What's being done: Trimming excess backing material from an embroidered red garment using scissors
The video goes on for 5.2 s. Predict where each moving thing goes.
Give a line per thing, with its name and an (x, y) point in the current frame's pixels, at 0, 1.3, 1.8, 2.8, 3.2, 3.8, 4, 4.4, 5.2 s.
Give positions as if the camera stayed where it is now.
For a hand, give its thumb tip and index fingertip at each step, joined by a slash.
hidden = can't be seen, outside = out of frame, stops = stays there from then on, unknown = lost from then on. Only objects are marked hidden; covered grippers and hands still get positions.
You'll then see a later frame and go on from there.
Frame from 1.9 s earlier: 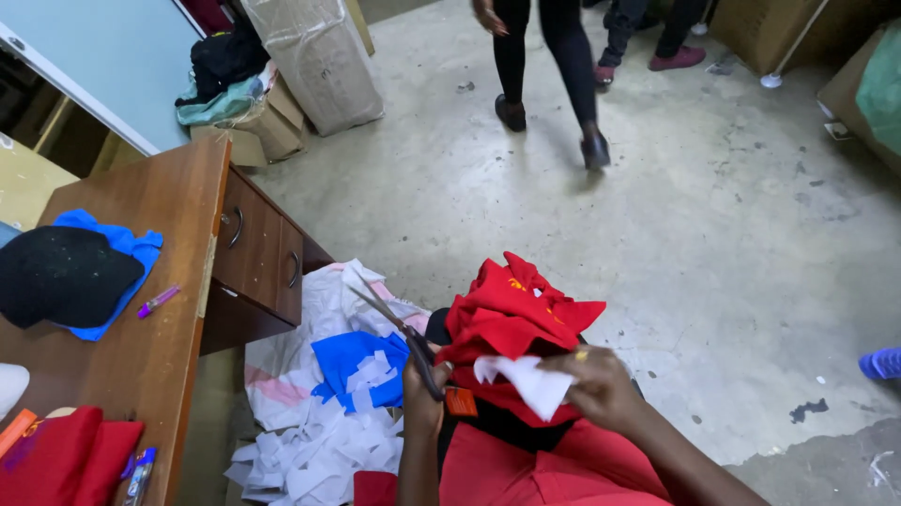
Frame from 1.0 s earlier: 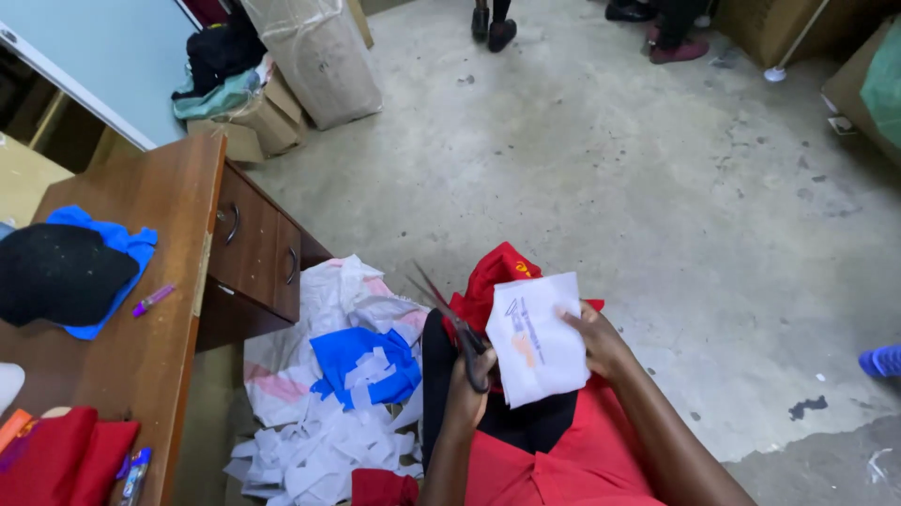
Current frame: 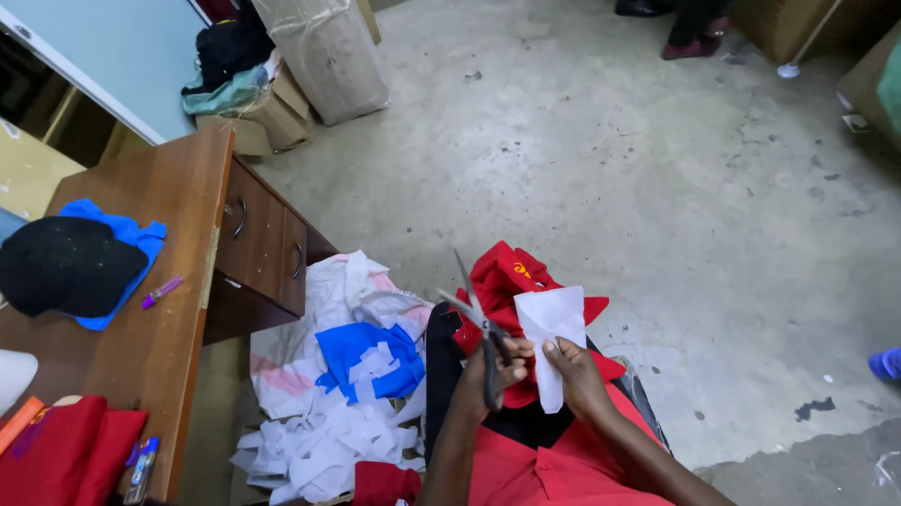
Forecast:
black-handled scissors: (486, 327) (516, 395) (506, 415) (502, 423) (503, 426) (515, 397) (517, 398) (515, 387) (502, 367)
white backing offcut: (552, 335) (560, 299) (552, 294) (543, 297) (544, 296) (547, 306) (546, 312) (541, 318) (529, 328)
left hand: (522, 370)/(516, 349) (513, 444)/(516, 442) (493, 474)/(498, 476) (486, 485)/(493, 502) (488, 485)/(489, 502) (518, 449)/(526, 456) (522, 450)/(523, 456) (526, 441)/(533, 438) (524, 410)/(530, 420)
right hand: (544, 348)/(535, 352) (553, 294)/(547, 306) (546, 283)/(543, 297) (530, 287)/(544, 303) (533, 289)/(545, 304) (535, 307)/(538, 318) (532, 316)/(532, 322) (526, 331)/(528, 336) (520, 354)/(519, 356)

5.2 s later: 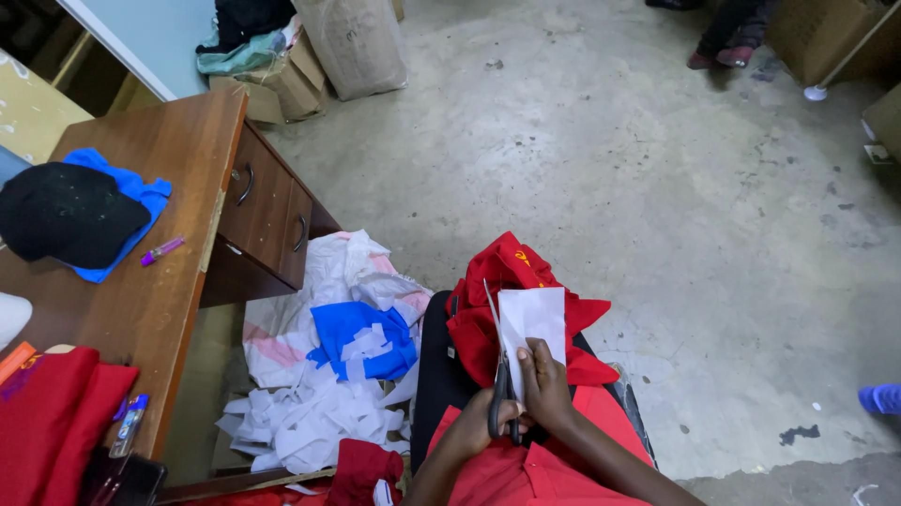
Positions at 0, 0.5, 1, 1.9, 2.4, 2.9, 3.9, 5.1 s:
black-handled scissors: (503, 363) (488, 367) (483, 379) (506, 387) (508, 391) (488, 391) (502, 408) (511, 384)
red embroidered shirt: (500, 301) (507, 301) (512, 308) (514, 312) (511, 314) (513, 319) (510, 311) (512, 303)
white backing offcut: (534, 326) (531, 341) (549, 365) (570, 338) (567, 349) (577, 358) (579, 353) (560, 376)
left hand: (520, 408)/(526, 418) (485, 401)/(480, 401) (449, 398)/(447, 387) (486, 427)/(481, 428) (491, 437)/(484, 430) (461, 419)/(457, 413) (479, 464)/(472, 460) (496, 425)/(487, 419)
right hand: (523, 352)/(521, 353) (538, 339)/(535, 341) (542, 348)/(544, 344) (562, 345)/(552, 344) (553, 360)/(570, 377) (587, 341)/(553, 337) (572, 371)/(562, 354) (544, 401)/(548, 410)

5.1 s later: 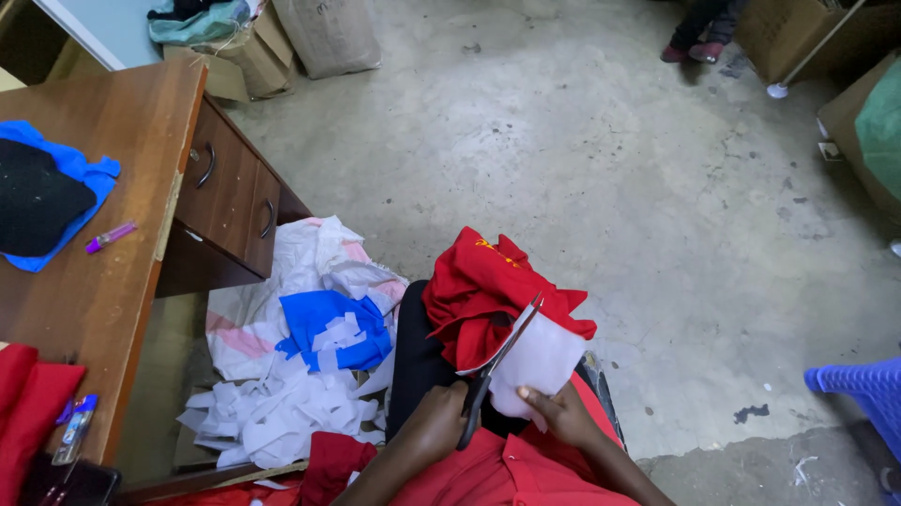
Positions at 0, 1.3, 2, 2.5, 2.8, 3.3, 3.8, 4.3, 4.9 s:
black-handled scissors: (487, 374) (465, 406) (454, 377) (312, 361) (243, 394) (257, 385) (464, 316) (492, 303) (387, 329)
red embroidered shirt: (490, 292) (498, 303) (494, 300) (491, 323) (482, 321) (487, 318) (489, 307) (487, 303) (501, 312)
white backing offcut: (536, 365) (508, 414) (506, 410) (371, 381) hidden hidden hidden hidden hidden
left hand: (471, 415)/(463, 409) (434, 448)/(429, 451) (483, 426)/(474, 398) (349, 369)/(339, 376) (263, 410)/(254, 411) (286, 387)/(262, 398) (497, 352)/(487, 337) (507, 334)/(490, 323) (444, 362)/(425, 346)
right hand: (520, 391)/(524, 400) (499, 391)/(495, 386) (505, 388)/(509, 376) (515, 369)/(502, 356) (520, 346)/(511, 343) (495, 348)/(499, 318) (524, 303)/(518, 297) (519, 298)/(523, 297) (555, 280)/(558, 282)

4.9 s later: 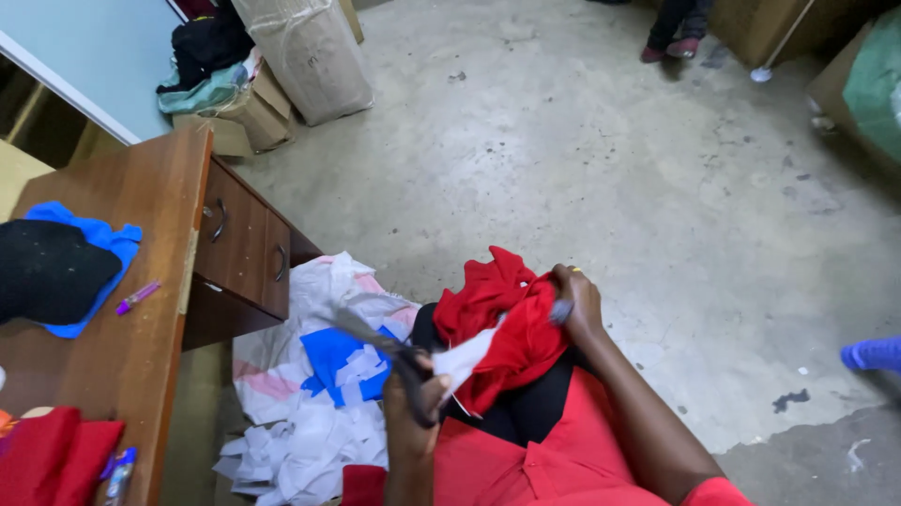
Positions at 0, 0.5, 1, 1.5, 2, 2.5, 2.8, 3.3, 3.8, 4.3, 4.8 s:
black-handled scissors: (396, 353) (502, 375) (454, 377) (443, 348) (460, 344) (417, 380) (415, 374) (398, 367) (432, 362) (463, 346) (465, 348)
red embroidered shirt: (507, 323) (495, 315) (495, 317) (499, 320) (500, 335) (489, 326) (486, 323) (483, 314) (481, 327) (483, 314) (470, 319)
long white backing sheet with lettering: (465, 360) (511, 403) (503, 379) (497, 416) (501, 363) (502, 349) (507, 343) (510, 343) (527, 315) (526, 326) (536, 311)
left hand: (454, 378)/(434, 365) (529, 417)/(522, 406) (479, 385)/(473, 371) (478, 366)/(466, 360) (465, 379)/(454, 365) (452, 391)/(437, 386) (438, 383)/(428, 377) (448, 389)/(440, 381) (477, 407)/(477, 398) (483, 363)/(474, 345) (493, 378)/(485, 375)
right hand: (557, 286)/(559, 288) (541, 336)/(542, 347) (489, 322)/(491, 320) (502, 368)/(512, 370) (528, 319)/(516, 302) (556, 289)/(561, 301) (580, 284)/(579, 298) (483, 445)/(478, 378) (509, 326)/(535, 348) (495, 337)/(514, 360) (512, 336)/(523, 363)

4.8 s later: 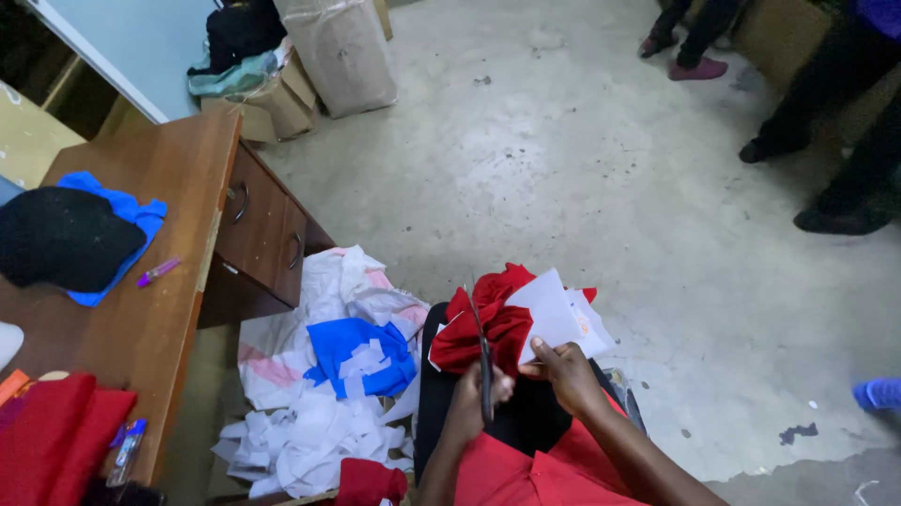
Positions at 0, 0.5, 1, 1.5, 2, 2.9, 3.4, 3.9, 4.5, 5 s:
black-handled scissors: (483, 349) (500, 421) (501, 400) (499, 385) (463, 411) (491, 411) (491, 414) (477, 426) (495, 430) (508, 428)
long white backing sheet with lettering: (558, 318) (555, 306) (547, 323) (544, 337) (545, 351) (555, 340) (558, 344) (563, 348) (564, 347) (563, 355)
left hand: (509, 381)/(500, 378) (492, 480)/(496, 478) (509, 447)/(510, 447) (507, 426)/(499, 426) (436, 444)/(432, 433) (471, 452)/(466, 451) (461, 454)/(460, 444) (438, 455)/(440, 448) (475, 483)/(468, 489) (498, 471)/(485, 476)
right hand: (531, 340)/(540, 368) (539, 317)/(547, 340) (517, 342)/(534, 373) (510, 365)/(536, 396) (548, 342)/(520, 337) (539, 366)/(527, 361) (535, 381)/(530, 371) (542, 357)/(539, 357) (541, 372)/(536, 372) (535, 394)/(533, 393)

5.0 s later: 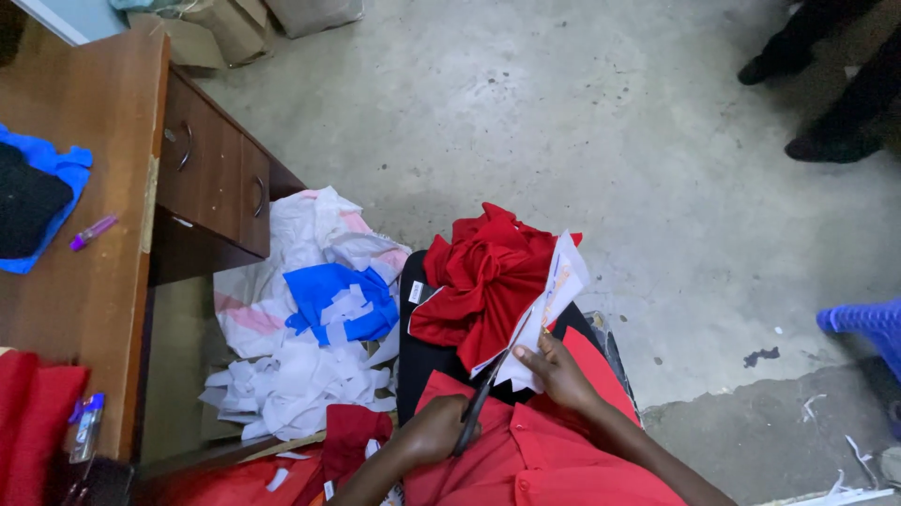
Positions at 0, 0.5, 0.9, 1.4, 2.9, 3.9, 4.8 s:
black-handled scissors: (487, 384) (495, 354) (497, 342) (476, 297) (306, 365) (401, 205) (492, 364)
red embroidered shirt: (481, 284) (474, 281) (470, 279) (485, 283) (472, 284) (473, 300) (477, 273)
long white backing sheet with lettering: (543, 309) (520, 313) (521, 309) (507, 298) (505, 306) (469, 292) (504, 226)
left hand: (477, 426)/(463, 431) (496, 400)/(496, 403) (502, 381)/(505, 387) (494, 326)/(487, 335) (321, 353)/(320, 360) (434, 243)/(419, 233) (501, 418)/(503, 404)
right hand: (515, 350)/(512, 348) (505, 381)/(506, 392) (504, 387)/(502, 393) (504, 386)/(504, 392) (550, 271)/(554, 269) (508, 398)/(501, 350) (526, 234)/(516, 240)

